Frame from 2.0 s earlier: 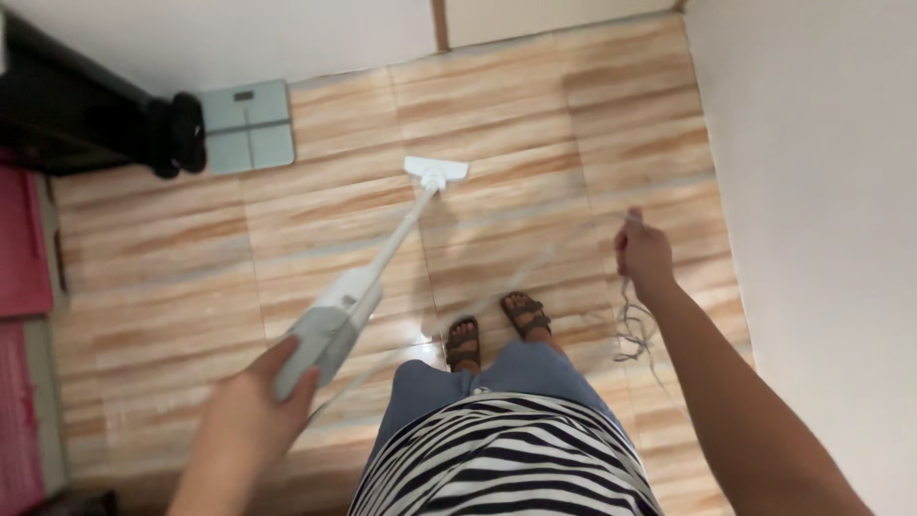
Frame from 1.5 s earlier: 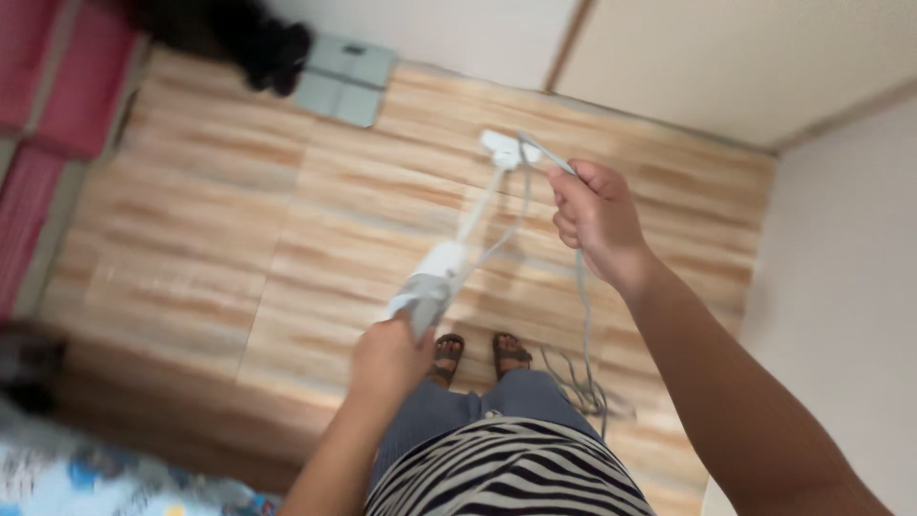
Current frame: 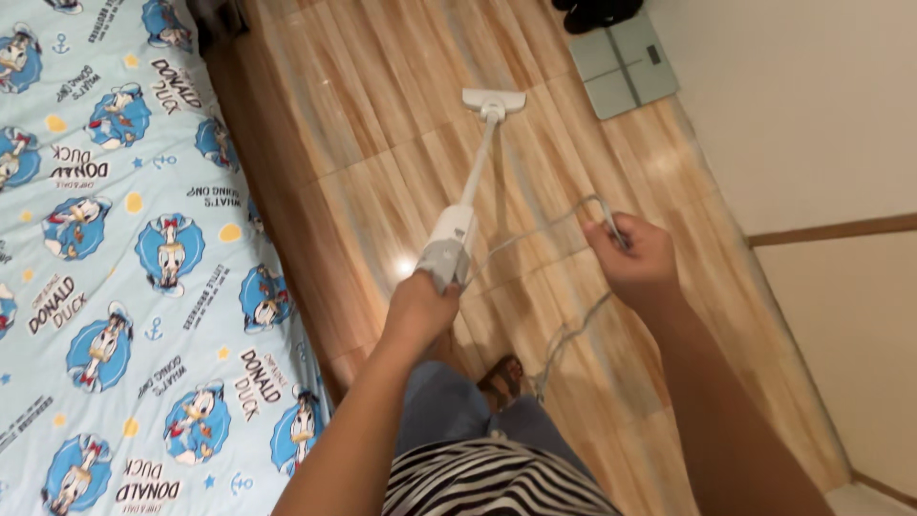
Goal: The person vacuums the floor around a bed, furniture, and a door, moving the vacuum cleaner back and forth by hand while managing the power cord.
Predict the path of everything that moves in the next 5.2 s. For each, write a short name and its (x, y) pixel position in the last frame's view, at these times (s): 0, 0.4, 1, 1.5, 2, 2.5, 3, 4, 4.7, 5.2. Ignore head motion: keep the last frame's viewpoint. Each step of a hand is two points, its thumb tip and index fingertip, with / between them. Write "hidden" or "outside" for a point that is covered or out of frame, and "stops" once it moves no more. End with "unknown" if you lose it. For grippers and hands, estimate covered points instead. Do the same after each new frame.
white stick vacuum cleaner: (457, 222) (462, 119) outside outside outside outside outside outside outside outside
gray power cord: (605, 212) (612, 172) (651, 47) outside outside outside outside outside outside outside
left hand: (456, 284)/(431, 285) (464, 172)/(457, 186) (490, 34)/(467, 23) outside outside outside outside outside outside outside
right hand: (588, 227)/(600, 250) (595, 182)/(605, 210) (641, 64)/(636, 62) outside outside outside outside outside outside outside

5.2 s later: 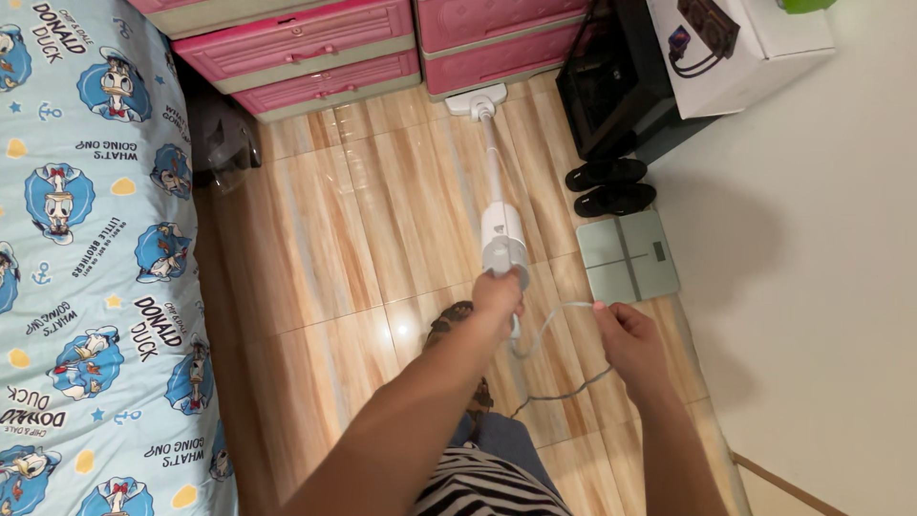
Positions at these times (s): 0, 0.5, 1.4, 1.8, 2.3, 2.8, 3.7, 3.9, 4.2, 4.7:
white stick vacuum cleaner: (500, 218) (487, 235) (379, 262) (374, 218) (352, 214) (346, 195) (347, 232) (380, 201) (416, 176) (398, 239)
gray power cord: (587, 305) (568, 330) (513, 347) (521, 319) (481, 299) (465, 286) (477, 352) (502, 355) (521, 379) (498, 434)
left hand: (516, 267)/(515, 277) (497, 291)/(490, 297) (373, 314)/(374, 333) (384, 262)/(385, 279) (357, 269)/(359, 283) (355, 245)/(356, 256) (311, 295)/(304, 290) (351, 253)/(350, 247) (397, 224)/(390, 223) (359, 297)/(352, 288)
right hand: (599, 305)/(604, 335) (575, 327)/(582, 353) (514, 349)/(522, 345) (521, 326)/(529, 325) (480, 306)/(490, 306) (464, 287)/(473, 289) (481, 347)/(489, 346) (502, 354)/(510, 356) (522, 383)/(531, 386) (500, 433)/(509, 433)

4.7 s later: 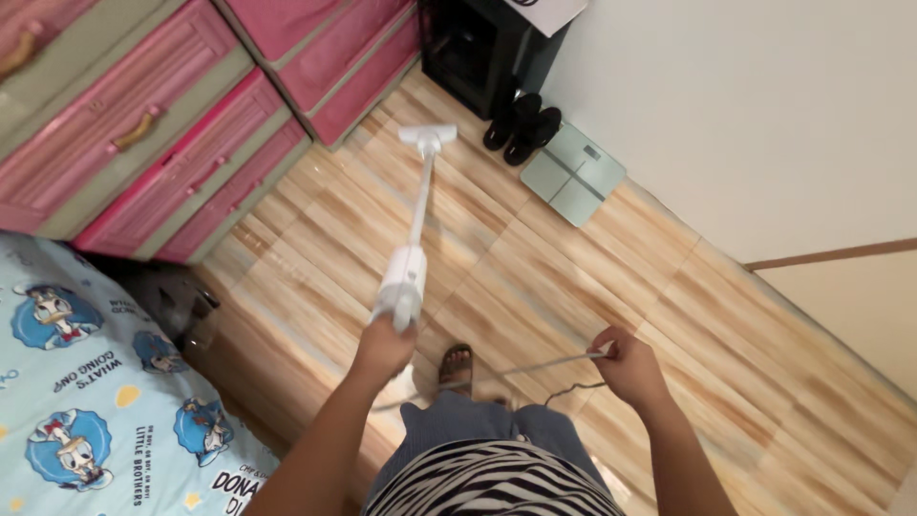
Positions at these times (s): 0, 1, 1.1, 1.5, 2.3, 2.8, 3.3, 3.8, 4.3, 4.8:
white stick vacuum cleaner: (410, 261) (485, 294) (487, 298) (447, 313) (386, 314) (418, 312) (423, 320) (469, 351) (580, 322) (642, 301)
gray power cord: (590, 354) (657, 416) (664, 420) (600, 420) (539, 416) (561, 412) (561, 440) (584, 450) (688, 460) (750, 463)
left hand: (412, 324)/(400, 323) (474, 352)/(460, 338) (473, 360)/(458, 346) (411, 385)/(400, 360) (329, 387)/(331, 360) (360, 369)/(361, 341) (352, 379)/(366, 353) (399, 403)/(414, 373) (532, 360)/(526, 354) (622, 337)/(616, 304)
right hand: (591, 352)/(598, 348) (658, 421)/(664, 419) (665, 422)/(669, 421) (598, 418)/(606, 416) (537, 417)/(545, 416) (562, 414)/(571, 415) (563, 442)/(567, 440) (585, 452)/(591, 454) (683, 463)/(684, 473) (749, 471)/(737, 483)

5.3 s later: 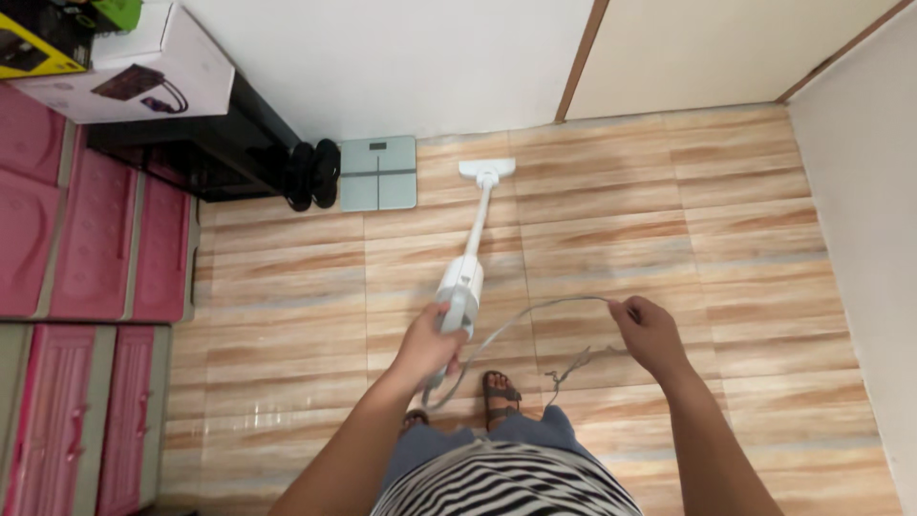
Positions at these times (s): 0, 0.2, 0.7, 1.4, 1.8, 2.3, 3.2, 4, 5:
white stick vacuum cleaner: (464, 272) (470, 296) (489, 253) (485, 291) (470, 334) (476, 245) (457, 357) (525, 231) (475, 259)
gray power cord: (605, 300) (596, 304) (611, 286) (587, 316) (559, 348) (579, 313) (548, 380) (607, 326) (582, 328)
left hand: (464, 334)/(452, 307) (470, 383)/(454, 336) (504, 298)/(487, 265) (500, 353)/(494, 330) (475, 401)/(476, 383) (491, 287)/(488, 275) (424, 468)/(441, 454) (534, 287)/(537, 278) (435, 335)/(440, 335)
right hand: (611, 302)/(621, 321) (590, 309)/(612, 324) (603, 295)/(614, 313) (581, 324)/(587, 336) (556, 353)/(562, 357) (572, 330)/(578, 337) (550, 384)/(551, 375) (602, 332)/(610, 337) (576, 330)/(584, 327)

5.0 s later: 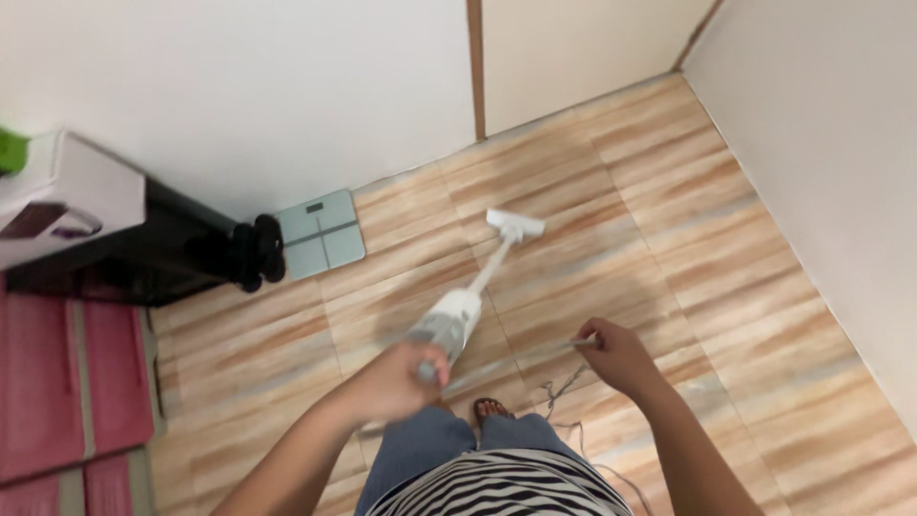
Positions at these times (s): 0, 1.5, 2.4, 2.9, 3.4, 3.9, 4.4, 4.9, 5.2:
white stick vacuum cleaner: (458, 305) (476, 232) (742, 119) (786, 73) (702, 82) (685, 130) (856, 230) (860, 299) (877, 302)
gray power cord: (579, 341) (622, 353) (828, 304) (871, 278) (799, 247) (757, 295) (821, 446) (815, 497) (793, 512)
left hand: (439, 388)/(444, 387) (400, 294)/(408, 293) (720, 158)/(719, 155) (755, 115)/(747, 113) (631, 113)/(640, 109) (598, 124)/(627, 136) (767, 229)/(784, 231) (797, 305)/(811, 309) (828, 272)/(852, 285)
right hand: (574, 344)/(581, 340) (623, 355)/(630, 361) (806, 312)/(796, 324) (858, 281)/(845, 296) (796, 248)/(792, 263) (756, 296)/(759, 304) (808, 443)/(798, 453) (808, 492)/(792, 500) (796, 509)/(784, 515)

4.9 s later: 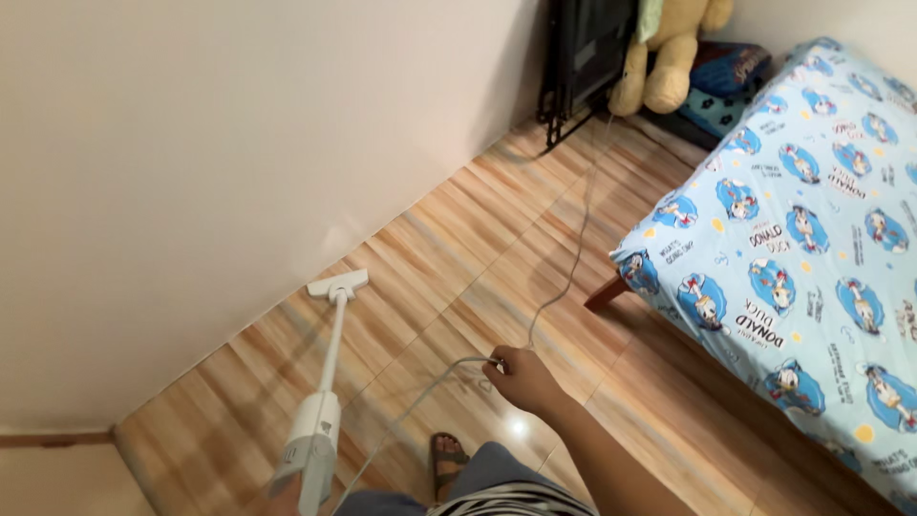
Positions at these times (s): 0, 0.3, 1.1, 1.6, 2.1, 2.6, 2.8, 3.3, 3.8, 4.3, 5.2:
white stick vacuum cleaner: (319, 410) (316, 395) (208, 290) (217, 257) (239, 234) (248, 202) (251, 184) (230, 182) (235, 149) (225, 147) (281, 203)
gray power cord: (484, 360) (502, 363) (380, 332) (387, 328) (386, 311) (401, 294) (394, 276) (334, 277) (292, 321) (298, 329) (413, 320)
left hand: (347, 453)/(343, 431) (305, 449)/(308, 414) (126, 355)/(161, 320) (154, 312)/(187, 284) (184, 282)/(215, 263) (208, 233)/(218, 231) (221, 203)/(228, 205) (208, 235)/(218, 225) (242, 189)/(232, 195) (238, 186)/(234, 191) (272, 250)/(287, 242)
right hand: (486, 368)/(495, 368) (500, 366)/(507, 363) (375, 332)/(384, 334) (381, 332)/(392, 338) (388, 316)/(393, 334) (401, 299)/(404, 318) (394, 283)/(397, 301) (327, 288)/(329, 305) (274, 334)/(278, 349) (279, 343)/(284, 355) (402, 335)/(397, 344)

